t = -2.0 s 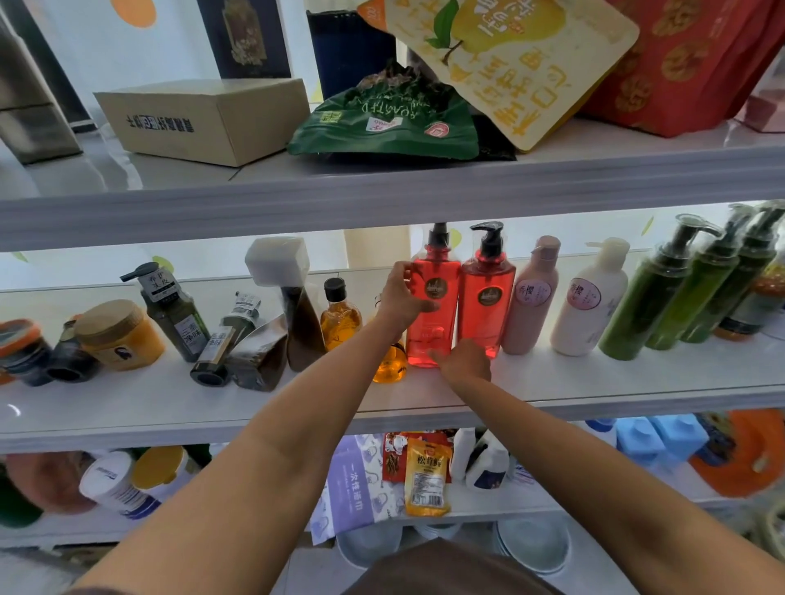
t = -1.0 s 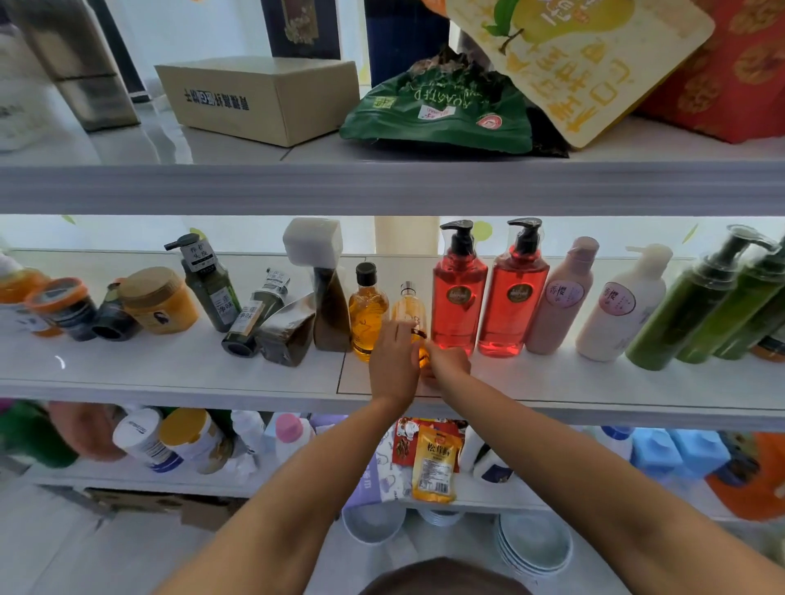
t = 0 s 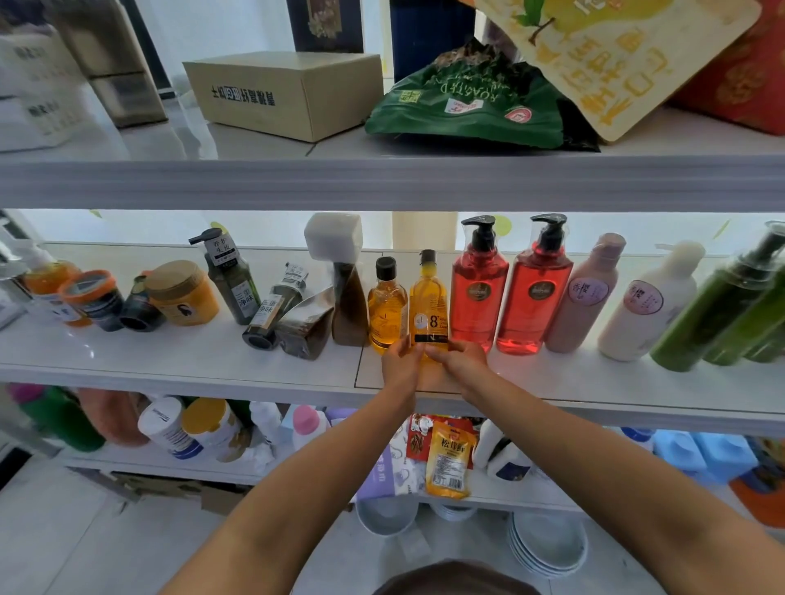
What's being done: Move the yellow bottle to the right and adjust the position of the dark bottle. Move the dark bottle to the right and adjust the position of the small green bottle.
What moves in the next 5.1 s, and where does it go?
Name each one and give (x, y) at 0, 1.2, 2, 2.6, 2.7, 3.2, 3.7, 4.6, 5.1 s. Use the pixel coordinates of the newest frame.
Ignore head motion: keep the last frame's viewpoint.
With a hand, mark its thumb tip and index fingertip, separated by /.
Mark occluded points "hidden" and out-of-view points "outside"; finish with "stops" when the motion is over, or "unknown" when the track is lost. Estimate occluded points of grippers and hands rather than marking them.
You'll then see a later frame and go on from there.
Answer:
left hand: (419, 345)/(418, 336) (391, 340)/(361, 323) (392, 336)/(369, 320) (379, 337)/(369, 329) (379, 338)/(369, 331) (392, 340)/(372, 331) (392, 332)/(373, 327) (329, 372)/(323, 328) (273, 343)/(288, 311)
right hand: (427, 353)/(430, 344) (408, 307)/(433, 245) (377, 283)/(388, 246) (389, 264)/(376, 260) (391, 266)/(375, 263) (394, 293)/(387, 250) (433, 271)/(422, 257) (317, 392)/(329, 325) (303, 334)/(315, 335)

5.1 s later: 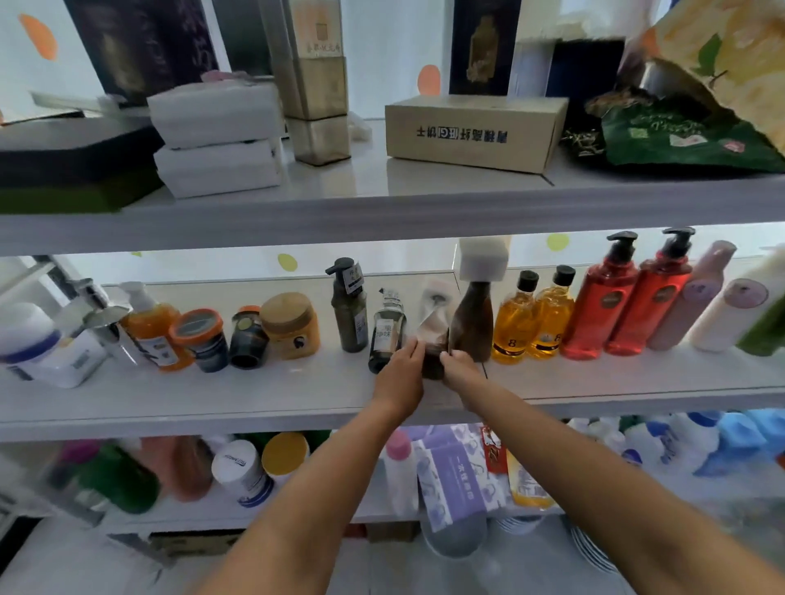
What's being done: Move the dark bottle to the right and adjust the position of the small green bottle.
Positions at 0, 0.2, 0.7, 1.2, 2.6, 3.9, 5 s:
dark brown bottle with white foam cap: (432, 334) (430, 332) (424, 334) (433, 320) (422, 324) (426, 315) (425, 314)
left hand: (414, 365)/(422, 333) (413, 346)/(417, 336) (428, 342)/(418, 346) (420, 346)/(426, 322) (425, 372)/(405, 341) (422, 352)/(408, 342) (409, 347)/(398, 331)
right hand: (438, 354)/(438, 355) (431, 347)/(440, 359) (434, 353)/(436, 356) (434, 343)/(429, 344) (439, 360)/(443, 349) (441, 265)/(426, 233) (478, 271)/(463, 250)

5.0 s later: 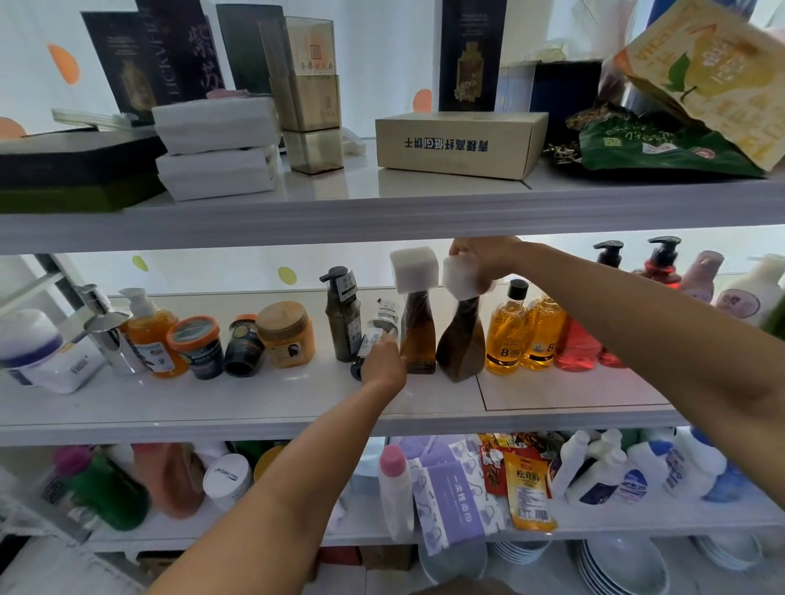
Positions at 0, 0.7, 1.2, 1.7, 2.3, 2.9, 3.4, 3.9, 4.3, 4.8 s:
dark brown bottle with white foam cap: (462, 331) (461, 336) (470, 331) (462, 327) (464, 321) (465, 320) (469, 321) (466, 320) (465, 320) (449, 313)
left hand: (401, 354)/(391, 339) (437, 358)/(432, 341) (453, 367)/(448, 338) (447, 369)/(450, 350) (445, 367)/(444, 345) (447, 365)/(445, 343) (421, 333)/(391, 311) (422, 334)/(414, 311) (411, 337)/(397, 316) (384, 371)/(350, 367)
right hand: (467, 278)/(453, 259) (439, 284)/(455, 245) (462, 293)/(471, 251) (457, 295)/(450, 252) (446, 283)/(470, 253) (471, 289)/(465, 248) (454, 281)/(469, 246) (467, 289)/(472, 268) (459, 296)/(470, 252) (410, 336)/(415, 320)

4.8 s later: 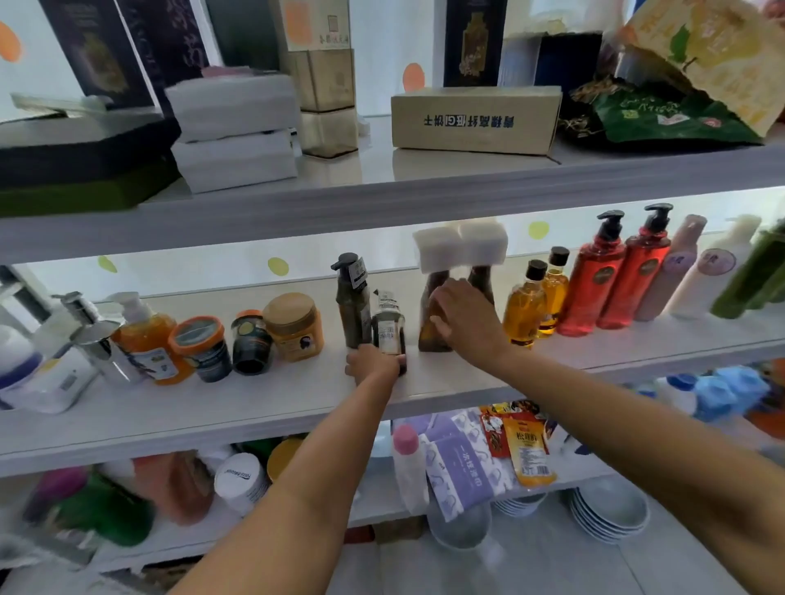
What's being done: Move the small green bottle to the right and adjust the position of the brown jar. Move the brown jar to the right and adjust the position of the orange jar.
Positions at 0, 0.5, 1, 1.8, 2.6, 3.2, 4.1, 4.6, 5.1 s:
small dark green pump bottle: (389, 334) (385, 340) (385, 329) (390, 311) stops
left hand: (402, 354)/(365, 353) (384, 362)/(379, 373) (399, 364)/(387, 353) (396, 349)/(377, 329) (383, 331)/(377, 336) (364, 314)/(349, 296) (309, 336)/(295, 298) (292, 318)/(292, 309) (301, 322)/(292, 301)
right hand: (433, 317)/(436, 301) (396, 359)/(408, 364) (398, 358)/(402, 358) (398, 350)/(401, 338) (400, 344)/(407, 351) (382, 346)/(393, 345) (321, 371)/(339, 344) (298, 360)/(310, 322) (287, 343)/(316, 333)

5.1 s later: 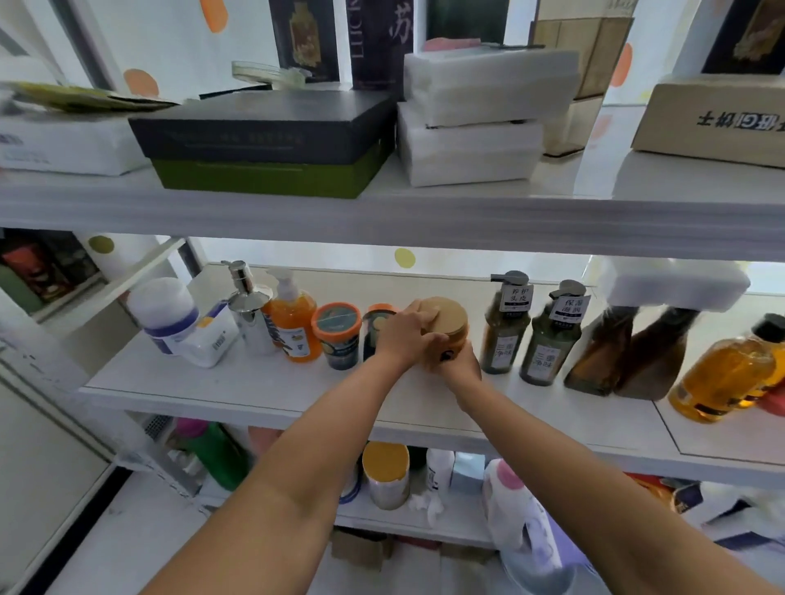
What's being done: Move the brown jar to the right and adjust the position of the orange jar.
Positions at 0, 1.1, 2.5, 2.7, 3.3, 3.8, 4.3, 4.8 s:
left hand: (443, 331)/(433, 304) (363, 359)/(375, 368) (390, 363)/(382, 348) (391, 368)/(380, 336) (374, 364)/(370, 346) (331, 354)/(319, 345) (341, 353)/(335, 339) (350, 352)/(349, 341)
right hand: (423, 349)/(449, 342) (369, 351)/(381, 356) (384, 340)/(375, 307) (403, 350)/(419, 294) (381, 355)/(389, 290) (384, 334)/(381, 297) (381, 340)/(389, 301) (341, 336)/(330, 297)

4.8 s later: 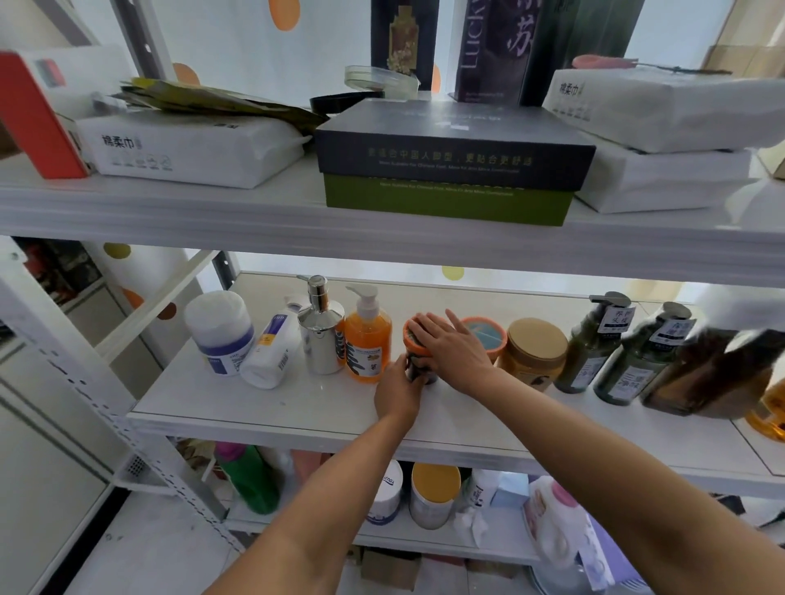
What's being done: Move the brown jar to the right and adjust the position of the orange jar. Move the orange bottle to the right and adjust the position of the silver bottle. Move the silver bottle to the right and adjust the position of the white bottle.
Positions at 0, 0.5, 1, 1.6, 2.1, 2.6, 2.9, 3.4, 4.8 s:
white bottle with blue label: (272, 350) (272, 350) (272, 350) (272, 350) (272, 350) (272, 350) (272, 350) (277, 353) (260, 329)
left hand: (428, 372)/(423, 360) (375, 382)/(365, 375) (373, 376)/(359, 357) (333, 346)/(312, 341) (325, 335)/(308, 318) (324, 343)/(308, 320) (237, 322)/(199, 320) (225, 318)/(200, 300) (214, 336)/(212, 284)
right hand: (421, 356)/(408, 314) (385, 346)/(399, 297) (357, 322)/(372, 292) (336, 309)/(349, 265) (311, 308)/(321, 283) (296, 298)/(326, 278) (264, 280)/(267, 265) (254, 335)/(296, 308) (240, 349)/(280, 321)

